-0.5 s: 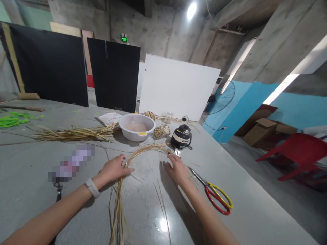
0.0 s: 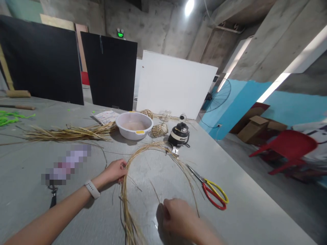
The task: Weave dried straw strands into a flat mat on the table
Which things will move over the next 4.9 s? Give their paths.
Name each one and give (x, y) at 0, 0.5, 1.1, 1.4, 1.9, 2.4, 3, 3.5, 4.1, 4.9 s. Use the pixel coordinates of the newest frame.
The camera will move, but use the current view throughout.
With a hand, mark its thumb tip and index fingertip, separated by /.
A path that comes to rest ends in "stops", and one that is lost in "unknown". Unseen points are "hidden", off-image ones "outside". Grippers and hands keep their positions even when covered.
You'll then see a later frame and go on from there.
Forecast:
curved bundle of long straw strands: (125, 178) (128, 180) (132, 181) (129, 183) (119, 181) (128, 178) (133, 176) (153, 161) (166, 162) (171, 163)
left hand: (130, 173)/(127, 169) (138, 166)/(133, 155) (146, 160)/(144, 157) (147, 154)/(143, 155) (139, 148)/(136, 149) (136, 139)/(132, 141) (138, 144)/(135, 144) (154, 126)/(153, 128) (133, 167)/(134, 163) unknown
right hand: (169, 219)/(166, 217) (179, 196)/(175, 196) (182, 184)/(179, 185) (182, 179)/(180, 179) (181, 172)/(182, 169) (169, 162)/(169, 159) (140, 186)/(137, 174) (148, 170)/(148, 170) (164, 163)/(164, 159) (166, 157)/(168, 153)

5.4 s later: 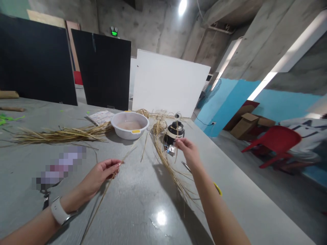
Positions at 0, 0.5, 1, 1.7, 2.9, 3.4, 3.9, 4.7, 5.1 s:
single straw strand: (112, 177) (127, 167) (128, 168) (126, 168) (125, 164) hidden hidden hidden hidden
long straw strand: (177, 142) (199, 134) (200, 113) (220, 110) (224, 85) (139, 161) (130, 161) (119, 150) (123, 144)
left hand: (123, 165)/(123, 165) (134, 152)/(132, 152) (133, 154)/(131, 153) (131, 157)/(130, 153) (129, 163)/(133, 159) (134, 147)/(141, 147) (138, 152)/(138, 147) (123, 140)/(127, 140) (129, 144)/(130, 146)
right hand: (177, 139)/(177, 142) (199, 132)/(200, 133) (202, 132)/(203, 132) (217, 133)/(216, 132) (201, 168)/(205, 164) (144, 203)/(144, 208) (136, 215)/(139, 216) (171, 153)/(171, 158) (185, 141)/(183, 143)

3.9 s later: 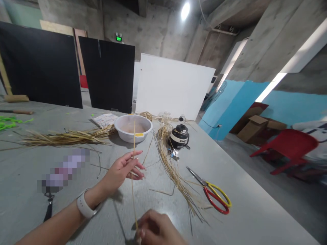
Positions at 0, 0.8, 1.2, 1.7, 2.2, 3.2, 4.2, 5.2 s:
long straw strand: (133, 167) (122, 156) (126, 149) (123, 153) (125, 155) (127, 161) (127, 169) (122, 166)
long straw strand: hidden hidden (191, 148) (230, 133) (175, 164) (163, 158) (132, 171) (129, 167)
left hand: (141, 159)/(141, 153) (126, 146)/(131, 146) (133, 150)/(133, 151) (131, 151)/(130, 153) (132, 153)/(131, 155) (133, 156)/(133, 158) (131, 164)/(132, 164) (128, 160)/(128, 160)
right hand: (139, 226)/(142, 227) (175, 158)/(176, 164) (190, 146)/(188, 149) (230, 147)/(226, 147) (177, 163)/(179, 167) (167, 162)/(166, 166) (132, 204)/(132, 213) (129, 211)/(129, 220)

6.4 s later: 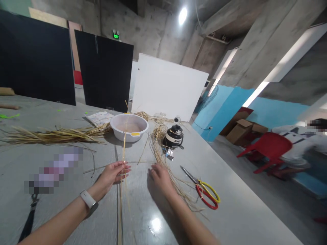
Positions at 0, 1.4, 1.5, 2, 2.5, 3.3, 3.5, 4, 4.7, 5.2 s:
thin straw strand: hidden hidden hidden hidden (167, 140) (197, 113) (205, 108) (199, 113) (136, 184) (150, 182)
right hand: (152, 170)/(150, 169) (173, 144)/(174, 147) (173, 148)/(173, 148) (158, 154)/(157, 154) (165, 141)/(165, 143) (194, 106)/(197, 113) (199, 105)/(200, 112) (196, 106)/(198, 110) (142, 184)/(137, 187) (155, 179)/(150, 178)

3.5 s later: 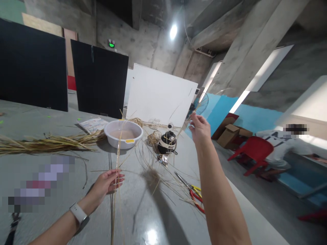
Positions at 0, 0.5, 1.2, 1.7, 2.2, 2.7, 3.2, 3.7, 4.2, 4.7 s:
long straw strand: (115, 177) (115, 176) (116, 177) (112, 175) (112, 164) (112, 162) (111, 160) (120, 167) (122, 170) (119, 155)
long straw strand: (119, 178) (118, 177) (119, 178) (114, 177) (115, 165) (115, 165) (114, 161) (122, 168) (124, 172) (122, 166)
thin straw strand: (193, 116) (189, 120) (130, 192) (145, 189) (152, 191) stops
left hand: (122, 172)/(120, 172) (122, 172)/(120, 172) (122, 173)/(121, 173) (118, 172)/(117, 170) (115, 159)/(115, 158) (115, 157)/(114, 157) (115, 155)/(113, 155) (125, 162)/(123, 162) (127, 168)/(125, 167) (124, 148)/(122, 149)
right hand: (188, 112)/(190, 119) (185, 113)/(188, 117) (136, 192)/(131, 195) (149, 185)/(144, 185) (138, 189)/(133, 196) (121, 215)/(125, 222) (141, 213)/(146, 225) (127, 191)/(116, 186) (122, 187)/(114, 186) (122, 186)/(115, 188)

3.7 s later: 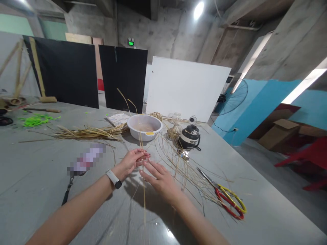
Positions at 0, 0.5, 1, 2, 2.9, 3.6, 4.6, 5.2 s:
long straw strand: (142, 157) (143, 159) (141, 146) (142, 141) (135, 168) (134, 172) stops
long straw strand: (144, 158) (145, 161) (144, 156) (154, 144) (138, 169) (137, 172) stops
thin straw strand: hidden hidden hidden hidden hidden hidden (195, 145) (246, 132)
left hand: (146, 152)/(145, 152) (148, 158)/(146, 157) (145, 140)/(143, 141) (145, 136)/(143, 137) (137, 154)/(133, 146) (136, 179)/(140, 170) (136, 183)/(140, 169) (136, 183)/(140, 170)
right hand: (148, 178)/(139, 171) (144, 174)/(137, 172) (144, 173)/(138, 173) (151, 156)/(148, 158) (134, 192)/(129, 188) (133, 203)/(126, 202) (193, 144)/(192, 146) (251, 130)/(249, 134)

